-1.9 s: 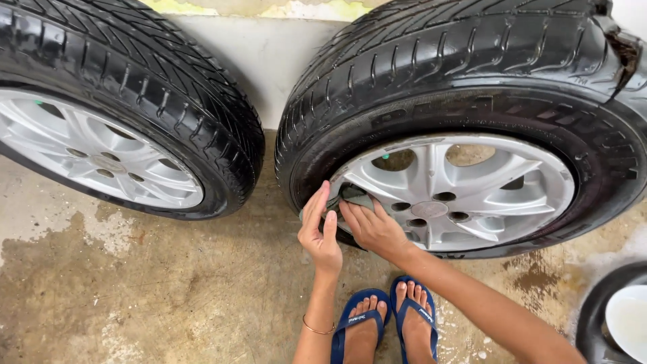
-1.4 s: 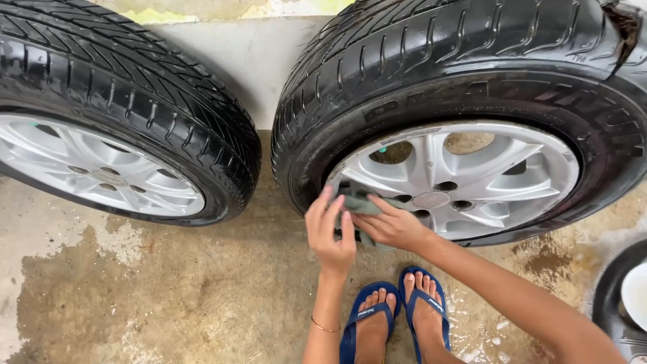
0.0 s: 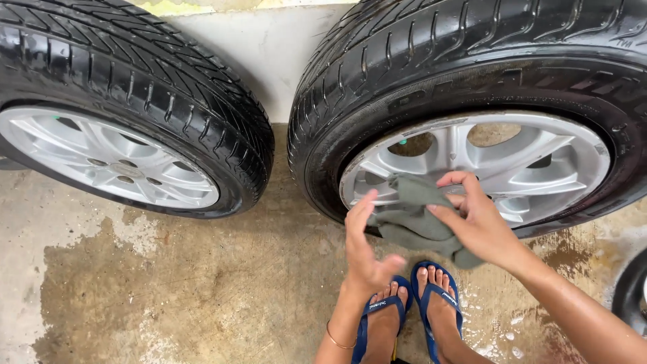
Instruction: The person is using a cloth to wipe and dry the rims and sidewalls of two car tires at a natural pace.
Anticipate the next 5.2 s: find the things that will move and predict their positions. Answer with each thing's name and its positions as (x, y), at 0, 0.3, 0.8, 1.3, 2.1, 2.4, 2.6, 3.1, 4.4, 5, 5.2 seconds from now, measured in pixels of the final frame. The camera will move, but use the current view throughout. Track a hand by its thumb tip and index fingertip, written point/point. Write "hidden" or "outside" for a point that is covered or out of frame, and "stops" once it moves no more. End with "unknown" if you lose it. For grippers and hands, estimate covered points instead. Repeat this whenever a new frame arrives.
gray-green cloth: (420, 215) (445, 209) (431, 214) (486, 160) (541, 186) (535, 185) (558, 174) (543, 195) (519, 209) (500, 209) (481, 209)
left hand: (402, 259)/(382, 206) (419, 214)/(413, 200) (455, 216)/(470, 209) (520, 171)/(550, 161) (567, 210)/(568, 179) (581, 196)/(571, 155) (577, 181)/(568, 168) (546, 210)/(553, 203) (509, 223)/(522, 212) (512, 219)/(516, 204) (498, 222)/(506, 205)
right hand: (432, 215)/(433, 188) (535, 195)/(488, 177) outside outside outside outside outside outside (610, 74)/outside (622, 73)/outside (636, 76)/outside

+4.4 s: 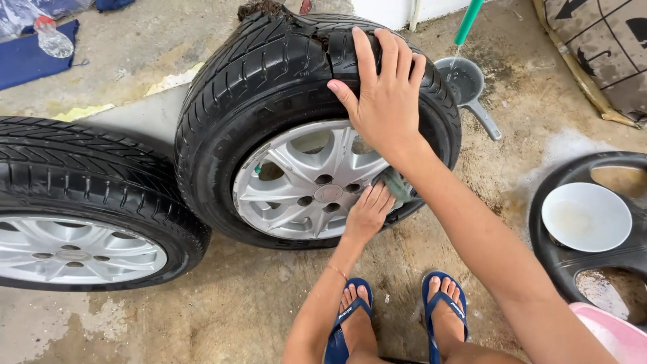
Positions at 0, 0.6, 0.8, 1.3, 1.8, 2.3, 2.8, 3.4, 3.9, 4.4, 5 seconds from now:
gray-green cloth: (394, 186) (390, 191) (374, 195) (383, 192) (362, 207) (387, 220) (387, 223) (336, 233) (317, 247) (330, 233) (302, 223)
left hand: (393, 199)/(397, 187) (402, 196)/(398, 183) (390, 201)/(391, 186) (400, 197)/(403, 178) (352, 235)/(373, 211) (377, 234)/(384, 208) (381, 233)/(391, 210) (349, 250)/(334, 229) (341, 249)/(347, 223) (343, 246)/(343, 225) (294, 210)/(279, 192)
right hand: (330, 84)/(359, 37) (332, 82)/(363, 33) (339, 82)/(368, 34) (339, 82)/(368, 35) (337, 82)/(367, 36) (337, 82)/(367, 36) (338, 83)/(367, 37) (336, 81)/(368, 39) (339, 78)/(375, 40) (339, 87)/(368, 41) (346, 117)/(376, 44)

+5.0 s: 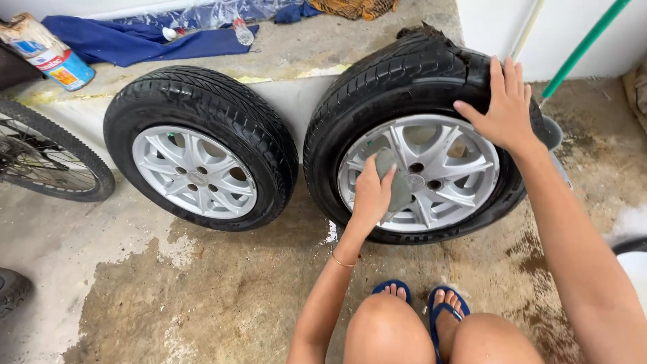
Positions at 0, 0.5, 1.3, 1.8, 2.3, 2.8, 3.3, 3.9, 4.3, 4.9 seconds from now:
gray-green cloth: (392, 182) (427, 158) (396, 143) (399, 151) (392, 134) (394, 130) (425, 166) (445, 148) (421, 192) (429, 191)
left hand: (392, 167)/(379, 156) (402, 122)/(410, 142) (359, 115)/(359, 105) (357, 111)/(359, 103) stops
right hand: (458, 101)/(493, 58) (418, 168)/(433, 144) (380, 158)/(382, 143) (393, 168)/(385, 155) (389, 149)/(381, 134) (393, 144)/(389, 129) (434, 168)/(421, 158) (436, 146)/(426, 139) (417, 195)/(402, 190) (449, 187)/(444, 175)

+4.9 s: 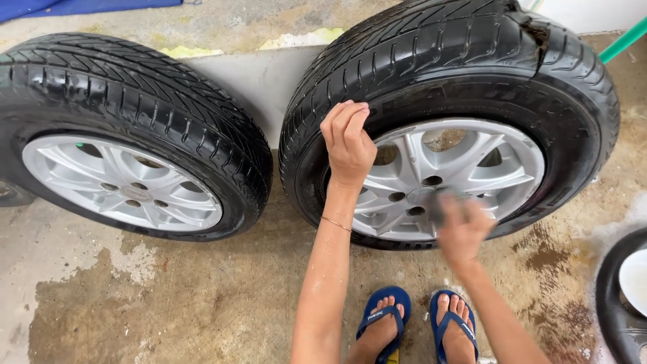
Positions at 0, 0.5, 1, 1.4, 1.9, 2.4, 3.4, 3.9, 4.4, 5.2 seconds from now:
gray-green cloth: (445, 205) (429, 193) (429, 231) (430, 197) (478, 204) (442, 195) (416, 200) (432, 254) (436, 233) (394, 228)
right hand: (471, 201)/(465, 186) (436, 192)/(431, 185) (423, 237)/(405, 227) (434, 207)/(417, 197) (473, 204)/(488, 192) (438, 201)/(449, 189) (411, 218)/(395, 207) (431, 261)/(423, 250) (425, 247)/(418, 243) (396, 224)/(387, 214)

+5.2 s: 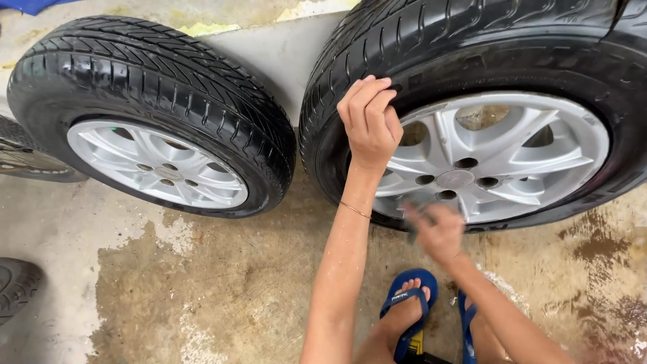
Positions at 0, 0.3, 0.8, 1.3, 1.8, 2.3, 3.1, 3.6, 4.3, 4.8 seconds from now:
gray-green cloth: (420, 215) (459, 168) (419, 190) (406, 168) (471, 126) (464, 193) (556, 105) (490, 204) (529, 180) (502, 169)
right hand: (422, 211)/(413, 201) (454, 165)/(450, 147) (406, 203)/(392, 193) (387, 179)/(389, 164) (441, 139)/(438, 132) (459, 197)/(464, 200) (536, 113)/(561, 106) (479, 191)/(479, 190) (517, 178)/(516, 175) (487, 176)/(480, 172)

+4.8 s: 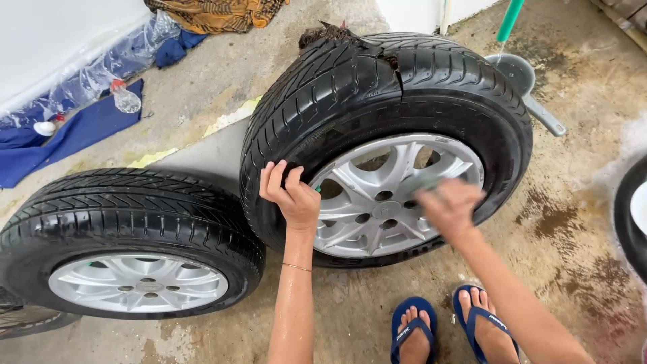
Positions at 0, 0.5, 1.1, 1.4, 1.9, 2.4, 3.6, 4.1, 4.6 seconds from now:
gray-green cloth: (425, 186) (398, 156) (366, 188) (364, 178) (335, 162) (400, 183) (399, 227) (419, 240) (414, 168)
right hand: (418, 196)/(409, 195) (384, 165)/(380, 163) (349, 201)/(332, 201) (354, 206)/(339, 203) (317, 173)/(299, 170) (383, 193)/(370, 189) (374, 244)/(365, 239) (409, 253)/(394, 254) (422, 166)/(411, 169)

